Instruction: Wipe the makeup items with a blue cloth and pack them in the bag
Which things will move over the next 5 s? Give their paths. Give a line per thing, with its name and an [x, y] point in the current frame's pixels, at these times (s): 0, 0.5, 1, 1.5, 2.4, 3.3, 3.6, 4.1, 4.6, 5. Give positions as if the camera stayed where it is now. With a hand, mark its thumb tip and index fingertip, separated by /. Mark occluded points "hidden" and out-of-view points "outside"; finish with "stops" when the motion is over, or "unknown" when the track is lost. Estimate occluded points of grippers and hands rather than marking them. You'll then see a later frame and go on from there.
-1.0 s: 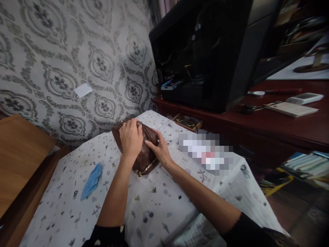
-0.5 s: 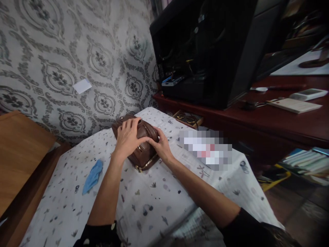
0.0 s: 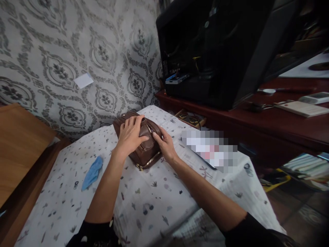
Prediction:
left hand: [145, 136]/[145, 117] [145, 136]/[144, 117] [143, 126]/[143, 113] [138, 114]/[139, 117] [124, 120]/[121, 125] [122, 121]/[122, 127] [121, 119]/[119, 128] [124, 123]/[121, 131] [125, 122]/[122, 131] [129, 125]/[126, 134]
right hand: [153, 132]/[152, 124] [154, 136]/[157, 124] [147, 138]/[158, 123] [146, 138]/[157, 126] [146, 138]/[156, 126] [148, 140]/[140, 131] [147, 141]/[135, 139] [146, 142]/[134, 139] [149, 144]/[135, 141] [148, 144]/[134, 142]

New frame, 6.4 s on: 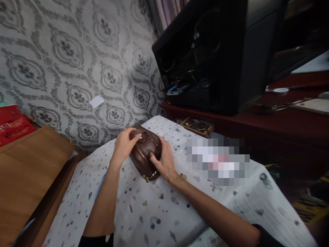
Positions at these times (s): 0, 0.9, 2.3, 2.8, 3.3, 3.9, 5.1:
left hand: [140, 134]/[139, 132] [137, 140]/[132, 148] [139, 142]/[137, 145] [139, 147]/[136, 155] [148, 142]/[147, 134] [154, 138]/[154, 139] [146, 148]/[144, 140]
right hand: [151, 153]/[158, 136] [141, 159]/[159, 136] [151, 155]/[159, 139] [150, 156]/[160, 139] [157, 149]/[158, 139] [157, 149]/[158, 139] [155, 152]/[158, 139]

